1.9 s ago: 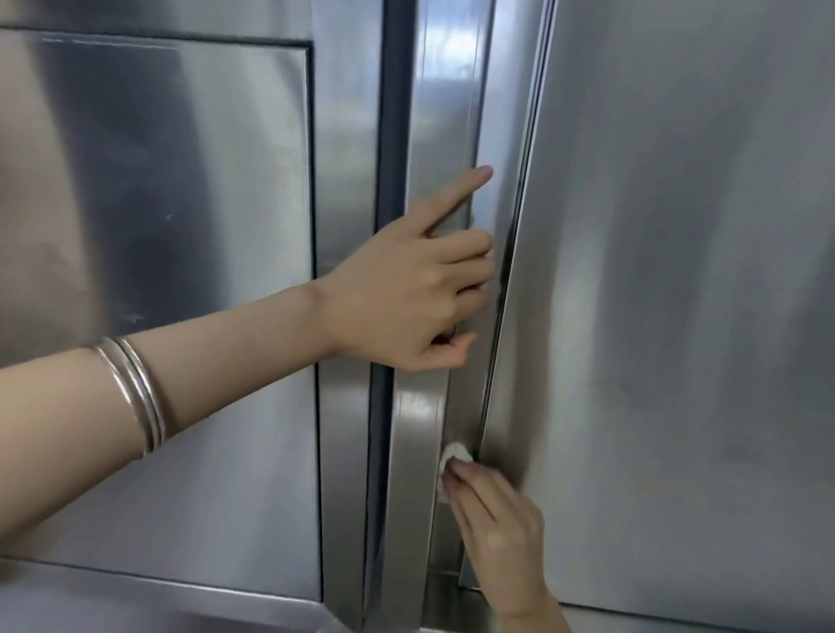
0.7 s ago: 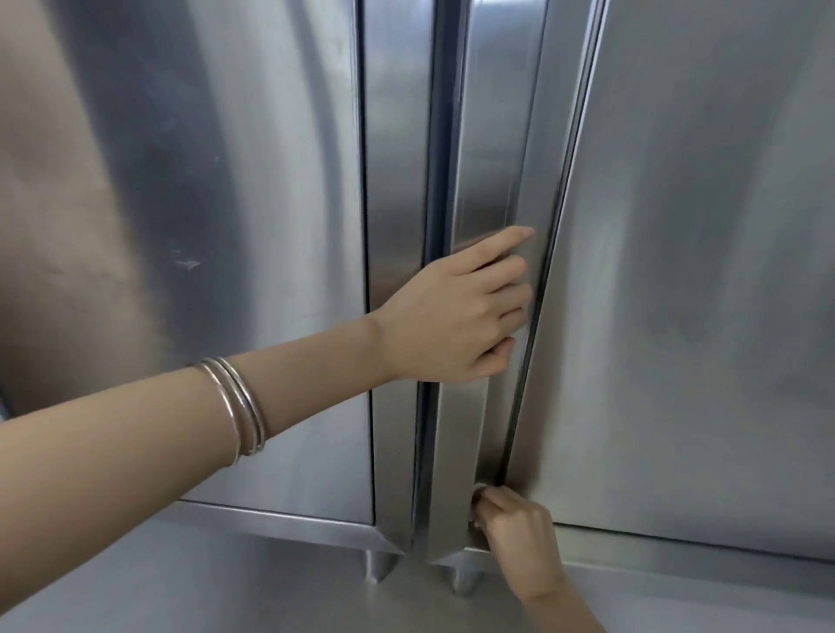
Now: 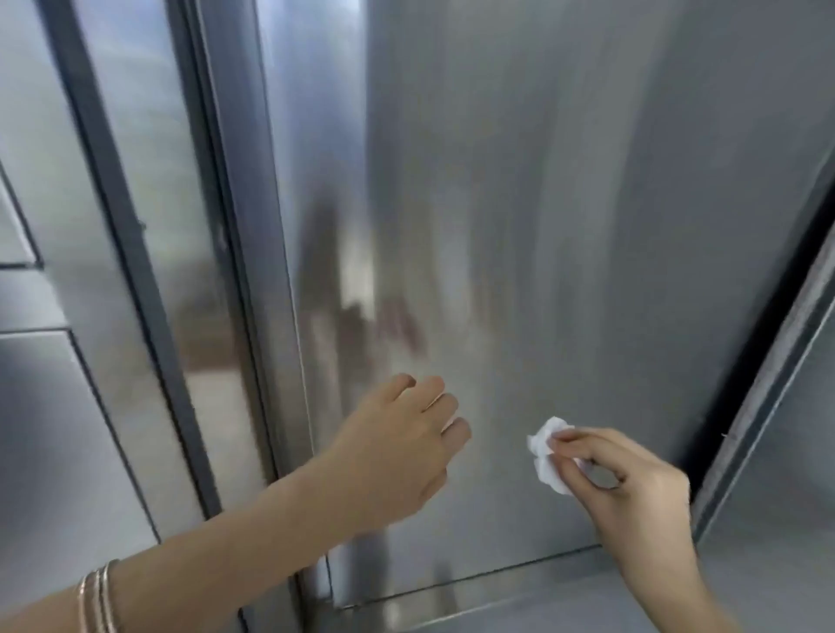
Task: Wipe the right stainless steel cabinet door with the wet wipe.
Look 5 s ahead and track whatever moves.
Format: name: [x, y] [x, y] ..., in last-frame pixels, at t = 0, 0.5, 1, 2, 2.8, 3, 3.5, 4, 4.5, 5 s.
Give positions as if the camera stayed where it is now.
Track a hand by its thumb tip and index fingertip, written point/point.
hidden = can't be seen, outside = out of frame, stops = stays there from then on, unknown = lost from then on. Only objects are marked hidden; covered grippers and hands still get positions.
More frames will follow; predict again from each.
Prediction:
white wet wipe: [552, 454] hidden hidden outside outside outside outside outside outside outside

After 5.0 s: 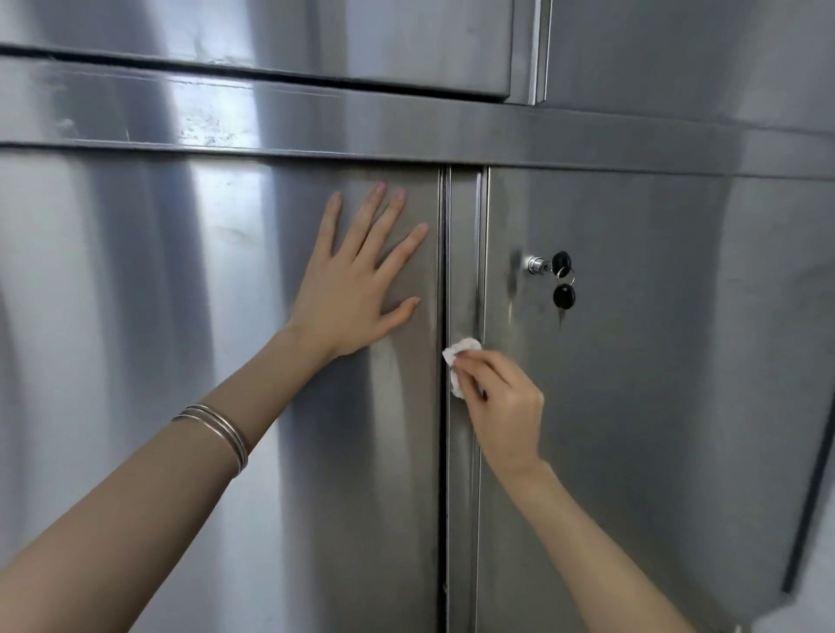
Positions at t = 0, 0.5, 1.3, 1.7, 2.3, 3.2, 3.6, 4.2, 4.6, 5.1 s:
white wet wipe: [459, 363] [460, 287] [460, 352] [457, 438] [456, 486] [456, 551] [457, 578] outside outside outside
left hand: [413, 286]/[417, 216] [411, 287]/[417, 217] [389, 339]/[407, 283] [413, 491]/[425, 435] [438, 532]/[412, 472] [422, 487]/[456, 453] [417, 499]/[455, 461] [427, 554]/[463, 516] [438, 588]/[467, 551] [431, 584]/[466, 552]
right hand: [460, 364]/[456, 359] [463, 289]/[463, 291] [468, 356]/[463, 354] [460, 438]/[455, 430] [457, 484]/[452, 484] [461, 552]/[454, 545] [458, 580]/[454, 575] outside/[454, 630] outside outside

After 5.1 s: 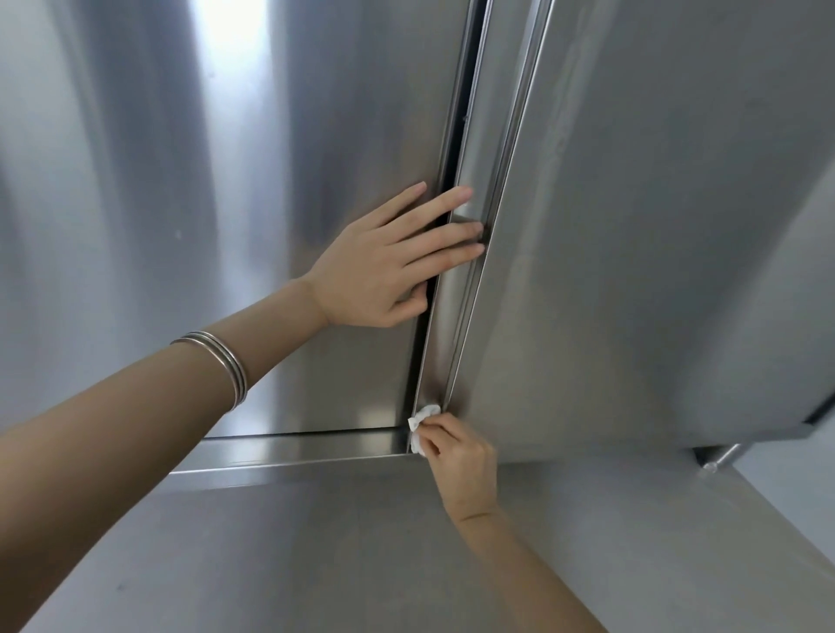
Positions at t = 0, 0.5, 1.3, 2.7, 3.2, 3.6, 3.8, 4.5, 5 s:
white wet wipe: [421, 426] [423, 409] [619, 405] outside outside outside outside outside outside
stainless steel sliding cabinet door with keys: [646, 228] [646, 228] [646, 228] [646, 228] [646, 228] [646, 228] [646, 228] outside outside
left hand: [419, 268]/[477, 232] [419, 261]/[477, 233] [497, 291]/[536, 273] outside outside outside outside outside outside
right hand: [424, 440]/[422, 438] [430, 414]/[426, 422] [661, 387]/[655, 391] outside outside outside outside outside outside

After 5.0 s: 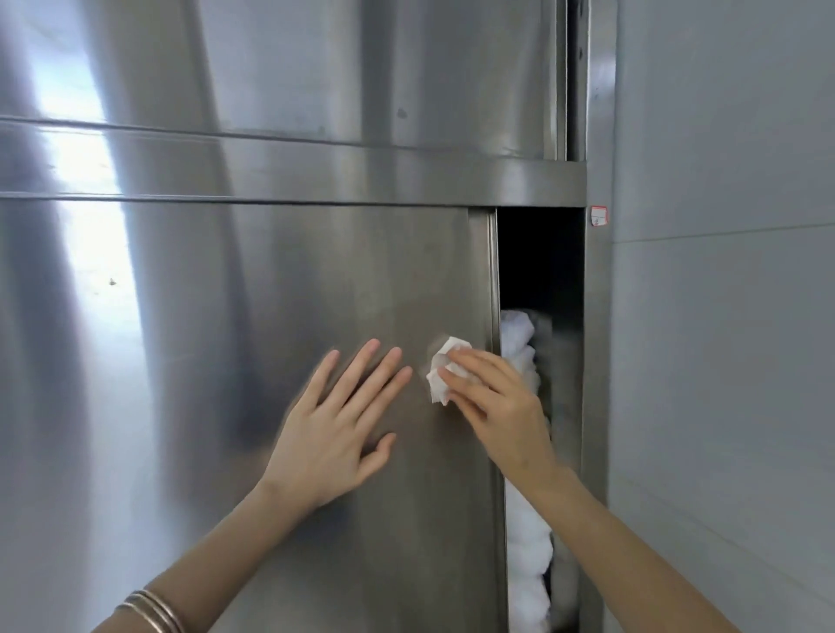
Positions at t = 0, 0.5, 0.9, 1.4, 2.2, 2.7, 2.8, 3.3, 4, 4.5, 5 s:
white wet wipe: [446, 368] [403, 272] [408, 283] [416, 281] [416, 275] [415, 265] [414, 252] [414, 252] [422, 356] [428, 418] [431, 510]
stainless steel sliding cabinet door with keys: [248, 424] [187, 402] [211, 386] stops
left hand: [386, 423]/[398, 360] [331, 362]/[346, 297] [331, 361]/[346, 296] [329, 361]/[345, 297] [329, 359]/[346, 296] [328, 360]/[345, 295] [328, 359]/[345, 294] [330, 361]/[344, 296] [328, 359]/[342, 296] [350, 471]/[370, 408] [369, 567]/[386, 502]
right hand: [454, 387]/[446, 365] [420, 279]/[409, 251] [419, 298]/[412, 278] [421, 281]/[416, 257] [417, 281]/[415, 258] [415, 266]/[413, 246] [419, 236]/[412, 219] [427, 246]/[414, 240] [424, 344]/[421, 347] [428, 411]/[423, 408] [431, 498]/[432, 495]

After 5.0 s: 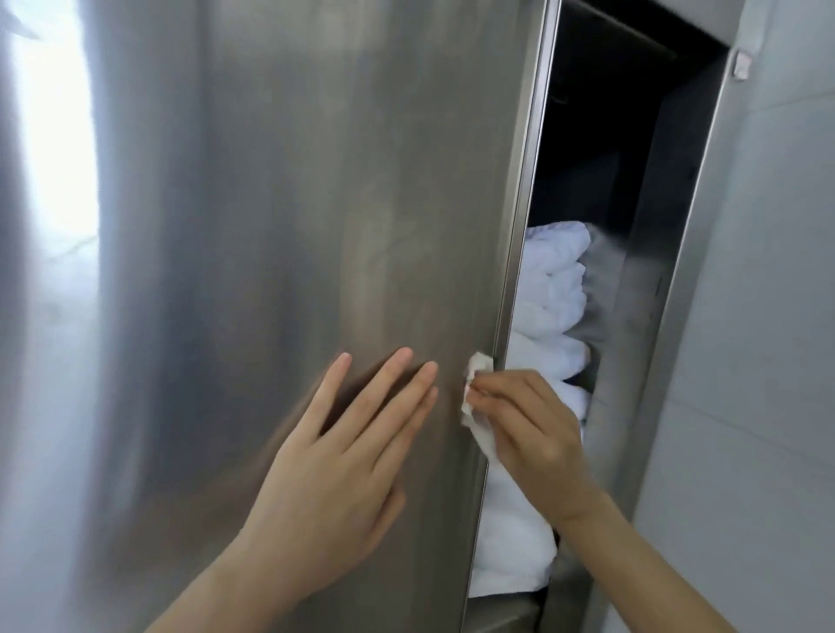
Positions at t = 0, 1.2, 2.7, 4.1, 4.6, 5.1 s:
white wet wipe: [476, 399] [458, 505] outside outside outside outside
stainless steel sliding cabinet door with keys: [254, 320] [254, 320] [254, 320] [342, 503] [404, 512] [262, 308]
left hand: [390, 458]/[421, 378] [406, 523]/[413, 443] outside/[397, 543] [492, 605]/[516, 517] [539, 584]/[566, 508] [528, 572]/[558, 509]
right hand: [481, 382]/[477, 384] [470, 489]/[460, 482] outside outside outside [622, 629]/[618, 614]

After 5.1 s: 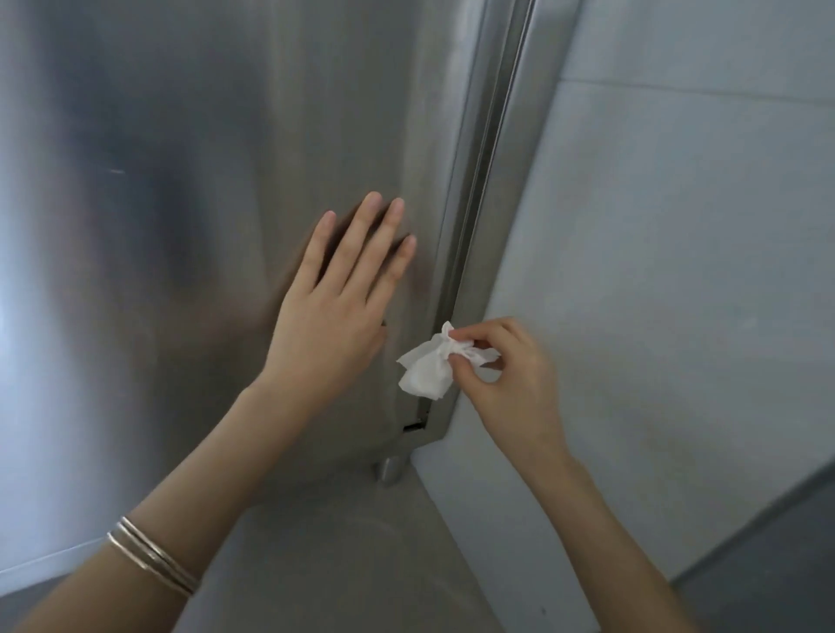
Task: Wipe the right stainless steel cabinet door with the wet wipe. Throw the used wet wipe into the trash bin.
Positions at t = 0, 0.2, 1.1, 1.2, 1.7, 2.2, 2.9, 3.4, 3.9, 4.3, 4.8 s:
white wet wipe: [434, 363] [424, 350] hidden hidden hidden hidden hidden hidden hidden hidden hidden
right hand: [457, 353]/[455, 338] [449, 342]/[443, 321] unknown

